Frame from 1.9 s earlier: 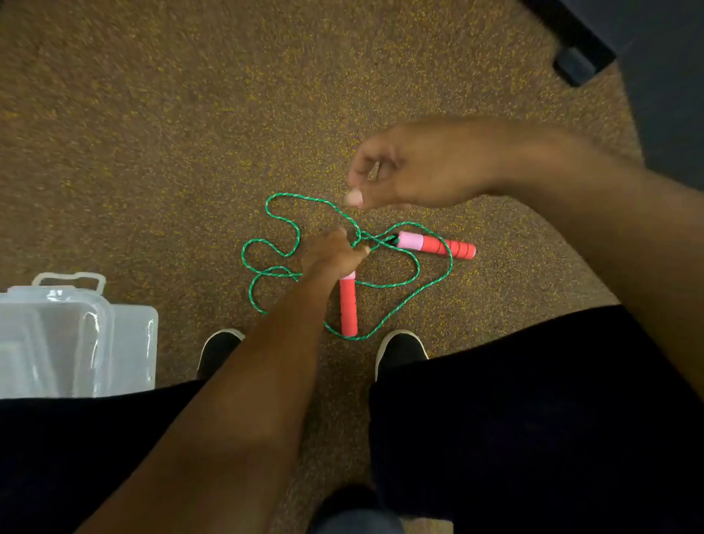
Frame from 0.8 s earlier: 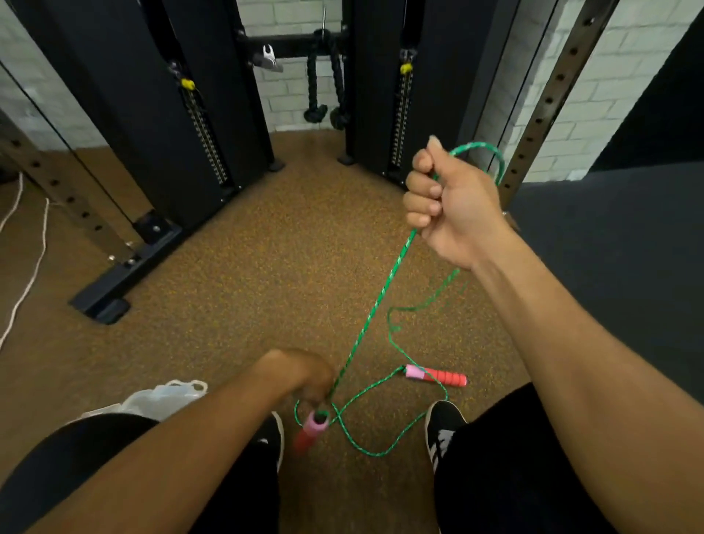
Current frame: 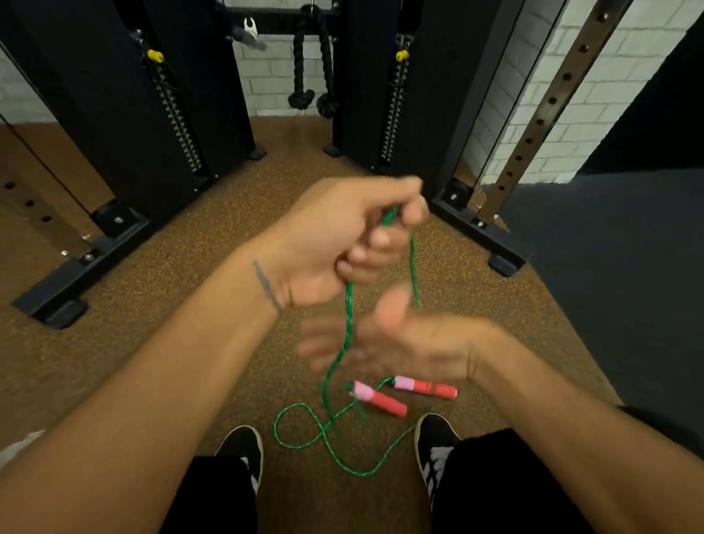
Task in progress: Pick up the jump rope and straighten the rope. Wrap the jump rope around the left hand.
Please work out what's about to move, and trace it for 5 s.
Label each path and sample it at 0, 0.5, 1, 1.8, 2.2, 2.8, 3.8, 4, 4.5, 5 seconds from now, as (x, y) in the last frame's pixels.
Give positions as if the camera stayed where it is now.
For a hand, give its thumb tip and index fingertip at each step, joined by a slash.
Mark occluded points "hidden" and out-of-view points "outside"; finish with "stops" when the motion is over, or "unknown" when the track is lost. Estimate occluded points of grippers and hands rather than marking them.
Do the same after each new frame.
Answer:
green jump rope with red and pink handles: (350, 336) (353, 329) (355, 325) (373, 312) (388, 345) (457, 347) (401, 345) (387, 336) (358, 336) (364, 344)

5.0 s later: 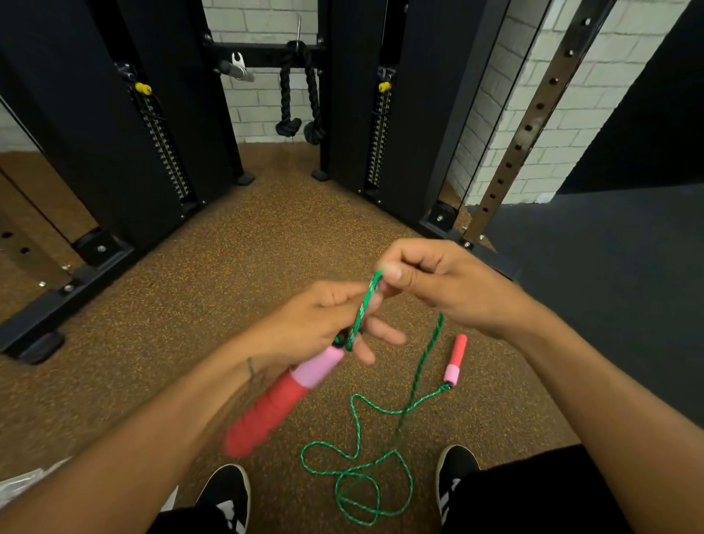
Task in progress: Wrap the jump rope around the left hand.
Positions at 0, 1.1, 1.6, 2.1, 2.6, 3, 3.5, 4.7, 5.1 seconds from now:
green jump rope with red and pink handles: (352, 380) (349, 355) (372, 361) (370, 356) (342, 339) (363, 346) (364, 341) (365, 327) (365, 326)
left hand: (376, 290)/(403, 287) (353, 266)/(365, 234) (380, 290)/(406, 275) (383, 290)/(417, 291) (339, 250)/(361, 230) (371, 272)/(398, 269) (379, 272)/(407, 271) (366, 267)/(394, 256) (365, 273)/(399, 263)
right hand: (386, 271)/(382, 288) (353, 314)/(360, 338) (380, 255)/(385, 264) (397, 232)/(393, 255) (352, 311)/(349, 334) (389, 254)/(385, 266) (393, 230)/(390, 251) (392, 229)/(380, 245) (391, 222)/(390, 246)

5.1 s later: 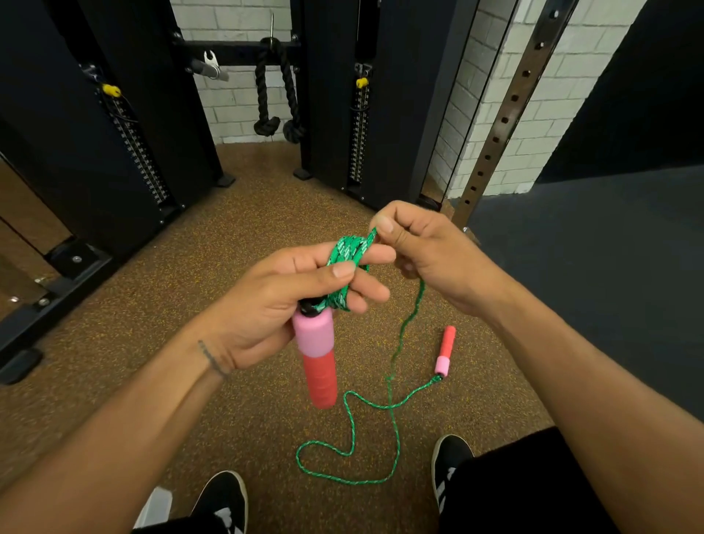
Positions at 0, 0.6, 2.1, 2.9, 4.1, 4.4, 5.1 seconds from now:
green jump rope with red and pink handles: (352, 325) (344, 310) (349, 318) (345, 309) (350, 314) (351, 309) (338, 287)
left hand: (349, 271)/(383, 260) (346, 260)/(372, 217) (358, 282)/(375, 272) (351, 267)/(372, 239) (361, 291)/(386, 269) (368, 282)/(387, 258) (343, 253)/(367, 226)
right hand: (374, 219)/(373, 243) (350, 261)/(336, 274) (362, 255)/(362, 262) (353, 263)/(341, 277) (367, 232)/(365, 254) (359, 257)/(353, 269) (347, 279)/(345, 299)

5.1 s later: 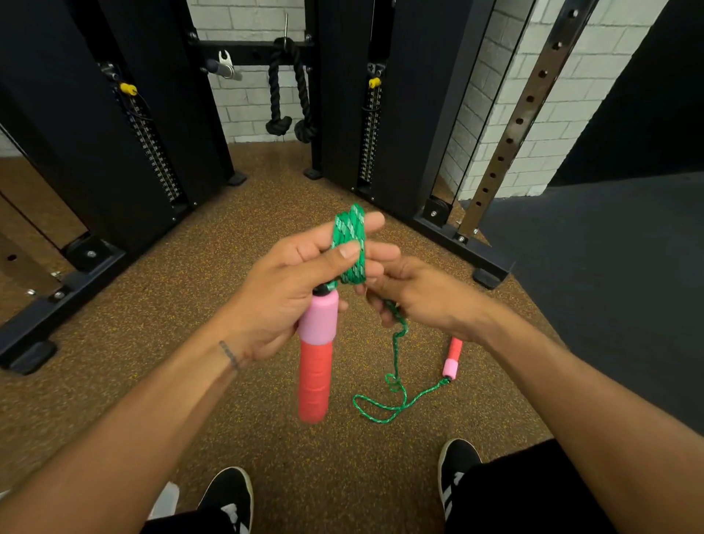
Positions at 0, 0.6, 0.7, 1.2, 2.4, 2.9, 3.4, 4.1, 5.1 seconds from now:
green jump rope with red and pink handles: (350, 286) (341, 298) (344, 293) (340, 298) (356, 310) (329, 296) (361, 315) (353, 309) (344, 313)
left hand: (357, 251)/(381, 225) (339, 250)/(361, 227) (340, 245)/(366, 223) (350, 269)/(370, 245) (369, 277)/(397, 254) (337, 258)/(356, 239) (378, 282)/(405, 274) (365, 261)/(395, 253) (362, 276)/(386, 279)
right hand: (359, 278)/(357, 298) (346, 310)/(343, 330) (350, 307)/(348, 326) (355, 293)/(362, 315) (365, 265)/(341, 275) (342, 314)/(345, 332) (379, 236)/(380, 250) (373, 281)/(348, 290) (371, 255)/(371, 271)

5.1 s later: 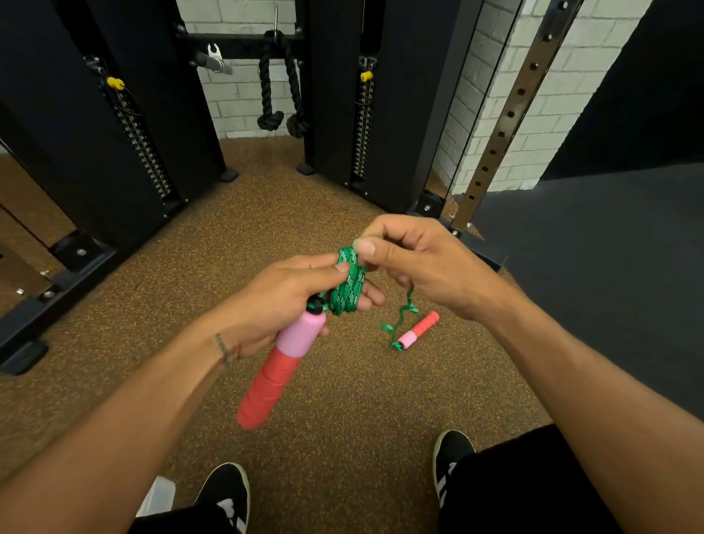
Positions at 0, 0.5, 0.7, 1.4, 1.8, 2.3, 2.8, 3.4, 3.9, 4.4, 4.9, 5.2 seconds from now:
green jump rope with red and pink handles: (336, 306) (338, 303) (341, 303) (331, 283) (320, 279) (323, 294) (334, 302) (326, 297) (314, 283) (313, 292) (338, 314) (343, 316)
left hand: (353, 269)/(377, 272) (362, 276)/(385, 263) (365, 276)/(387, 265) (337, 237)/(367, 224) (335, 247)/(346, 218) (342, 277)/(363, 260) (359, 280)/(374, 269) (340, 268)/(373, 283) (306, 210)/(344, 223) (333, 272)/(351, 234) (354, 276)/(375, 272) (365, 286)/(390, 282)
right hand: (362, 247)/(362, 263) (363, 234)/(368, 244) (366, 231)/(369, 250) (339, 280)/(333, 301) (336, 309)/(329, 322) (367, 252)/(366, 268) (376, 241)/(375, 248) (401, 194)/(434, 237) (340, 268)/(344, 302) (326, 312)/(328, 335) (361, 261)/(364, 269) (368, 246)/(369, 257)

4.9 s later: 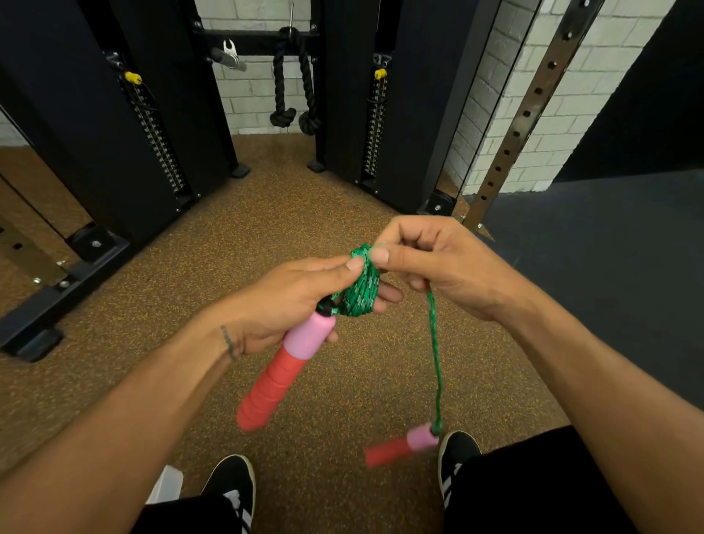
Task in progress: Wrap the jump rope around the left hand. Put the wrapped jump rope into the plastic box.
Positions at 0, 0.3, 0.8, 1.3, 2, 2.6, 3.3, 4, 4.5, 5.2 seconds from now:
green jump rope with red and pink handles: (352, 308) (357, 311) (358, 308) (350, 284) (321, 287) (345, 310) (356, 299) (343, 280) (340, 329) (347, 299)
left hand: (369, 271)/(390, 268) (381, 281)/(404, 278) (377, 270)/(411, 268) (353, 227)/(392, 222) (340, 234)/(360, 239) (369, 263)/(387, 295) (366, 271)/(401, 263) (358, 252)/(350, 261) (355, 368)/(344, 351) (363, 332)/(368, 308)
right hand: (376, 256)/(379, 265) (383, 241)/(384, 252) (383, 230)/(376, 249) (362, 282)/(361, 300) (347, 305)/(344, 318) (372, 263)/(374, 264) (384, 231)/(356, 250) (350, 304)/(341, 304) (347, 346)/(324, 292) (351, 303)/(359, 273)

